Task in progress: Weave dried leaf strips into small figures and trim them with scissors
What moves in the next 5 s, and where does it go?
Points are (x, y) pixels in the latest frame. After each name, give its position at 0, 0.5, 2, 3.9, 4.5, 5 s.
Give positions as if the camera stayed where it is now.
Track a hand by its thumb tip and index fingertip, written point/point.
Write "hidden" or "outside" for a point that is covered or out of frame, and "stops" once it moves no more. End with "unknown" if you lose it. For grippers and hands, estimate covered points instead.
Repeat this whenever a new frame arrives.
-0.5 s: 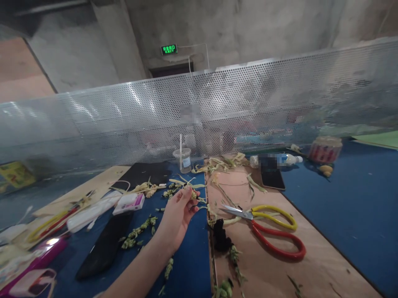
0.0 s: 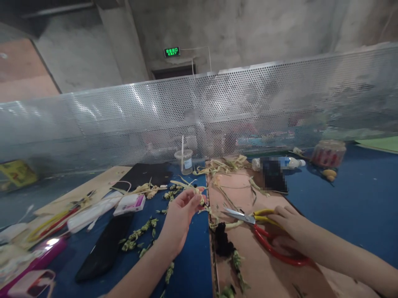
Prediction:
scissors with red and yellow handles: (260, 224) (252, 187) (236, 191) hidden (235, 214) (234, 215)
small pale woven leaf figure: (201, 198) (202, 196) (220, 210) hidden hidden hidden
left hand: (201, 195)/(200, 195) (205, 197)/(207, 193) (221, 214)/(215, 212) (159, 219)/(159, 215) (164, 217)/(165, 217) (185, 195)/(190, 191)
right hand: (274, 233)/(267, 226) (258, 202)/(259, 193) (224, 203)/(223, 195) unknown

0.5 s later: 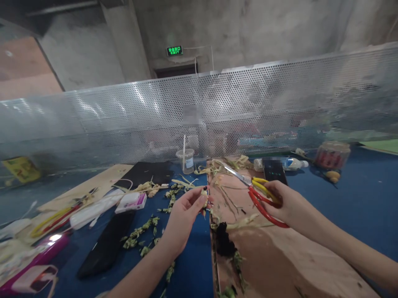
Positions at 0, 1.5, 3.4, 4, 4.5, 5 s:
scissors with red and yellow handles: (255, 188) (240, 192) hidden (238, 215) (237, 216) (231, 210)
small pale woven leaf figure: (204, 196) (222, 210) hidden hidden hidden hidden
left hand: (207, 197)/(208, 193) (223, 215)/(216, 213) (160, 217)/(160, 214) (165, 216)/(166, 216) (187, 194)/(192, 190) (187, 200)/(188, 197)
right hand: (260, 204)/(261, 194) (227, 203)/(225, 196) unknown

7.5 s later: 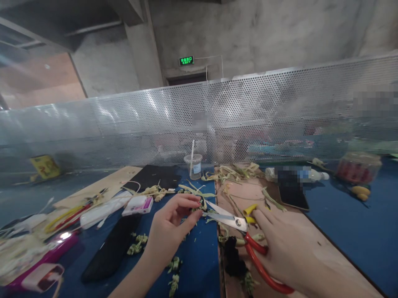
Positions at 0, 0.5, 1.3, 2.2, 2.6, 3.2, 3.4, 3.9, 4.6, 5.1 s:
scissors with red and yellow handles: (248, 229) (246, 230) (246, 231) (247, 231) (246, 233) (254, 229) (252, 231) (248, 230) (248, 234) (246, 238)
small green woven leaf figure: (203, 204) (203, 206) (204, 207) (203, 206) (204, 209) (203, 205) (203, 205) (200, 208) (195, 216) (195, 218)
left hand: (197, 212)/(198, 210) (199, 213)/(200, 210) (200, 215)/(201, 211) (199, 215)/(200, 211) (200, 216)/(202, 212) (198, 214)/(199, 211) (198, 214)/(199, 211) (197, 211)/(199, 210) (195, 206)/(194, 213) (196, 205)/(190, 218)
right hand: (257, 237)/(259, 232) (252, 240)/(258, 232) (253, 238)/(260, 234) (256, 237)/(262, 236) (255, 238)/(259, 235) (254, 231)/(261, 235) (256, 234)/(259, 233) (253, 234)/(256, 229) (255, 235)/(256, 233) (249, 242)/(254, 236)

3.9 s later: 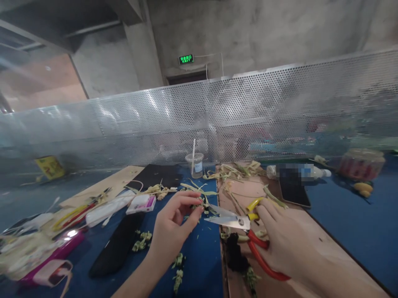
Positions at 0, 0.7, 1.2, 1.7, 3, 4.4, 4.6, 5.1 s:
scissors with red and yellow handles: (250, 227) (249, 231) (248, 235) (247, 234) (246, 233) (245, 233) (245, 234) (247, 229)
small green woven leaf figure: (202, 205) (198, 214) (197, 215) (198, 219) (199, 221) (198, 222) (197, 222) (198, 214)
left hand: (199, 209)/(201, 207) (197, 204)/(196, 210) (198, 203)/(193, 216) (201, 207)/(192, 223) (201, 206)/(191, 226) (202, 205)/(192, 225) (201, 205)/(192, 224) (199, 203)/(194, 215)
right hand: (255, 230)/(257, 226) (256, 231)/(258, 229) (250, 238)/(255, 232) (249, 237)/(254, 232) (247, 237)/(254, 229) (253, 231)/(256, 230) (254, 230)/(258, 232) (251, 233)/(256, 229)

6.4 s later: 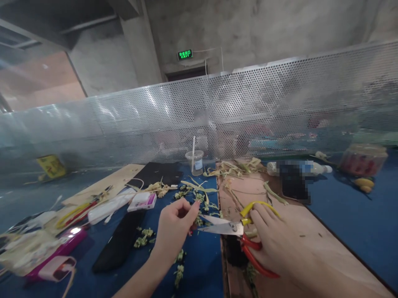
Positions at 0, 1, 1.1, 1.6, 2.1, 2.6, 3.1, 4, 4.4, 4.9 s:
scissors with red and yellow handles: (244, 231) (243, 230) (243, 230) (243, 231) (243, 231) (243, 231) (243, 232) (247, 222) (246, 220) (242, 223)
left hand: (201, 203)/(190, 222) (199, 204)/(191, 223) (200, 204)/(192, 222) (199, 204)/(191, 222) (200, 203)/(192, 220) (201, 203)/(192, 221) (202, 203)/(192, 221) (200, 203)/(192, 220) (180, 199)/(169, 208) (159, 222)/(161, 217)
right hand: (248, 233)/(249, 227) (248, 231)/(249, 228) (248, 231)/(249, 227) (248, 234)/(248, 226) (248, 234)/(247, 226) (247, 233)/(247, 226) (246, 233)/(248, 226) (248, 225)/(254, 224) (251, 220)/(254, 221) (248, 225)/(250, 222)

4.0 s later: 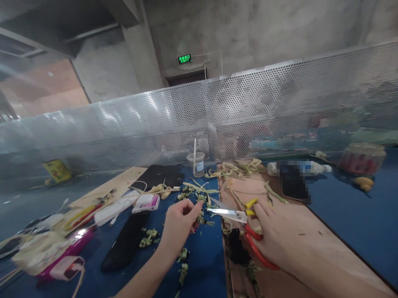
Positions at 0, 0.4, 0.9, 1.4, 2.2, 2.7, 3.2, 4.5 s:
scissors with red and yellow handles: (248, 221) (247, 219) (243, 223) (243, 224) (233, 222) (311, 213) (311, 228) hidden
left hand: (202, 203)/(195, 220) (183, 200)/(172, 209) (162, 222)/(165, 218) (169, 228)/(169, 225) (179, 225)/(175, 224) (179, 227)/(175, 225) (179, 227)/(175, 225) (229, 247)/(247, 240)
right hand: (249, 224)/(254, 222) (252, 219)/(255, 220) (249, 224)/(251, 221) (250, 226)/(250, 222) (242, 218)/(244, 215) (310, 205)/(317, 206) (314, 224)/(321, 222) unknown

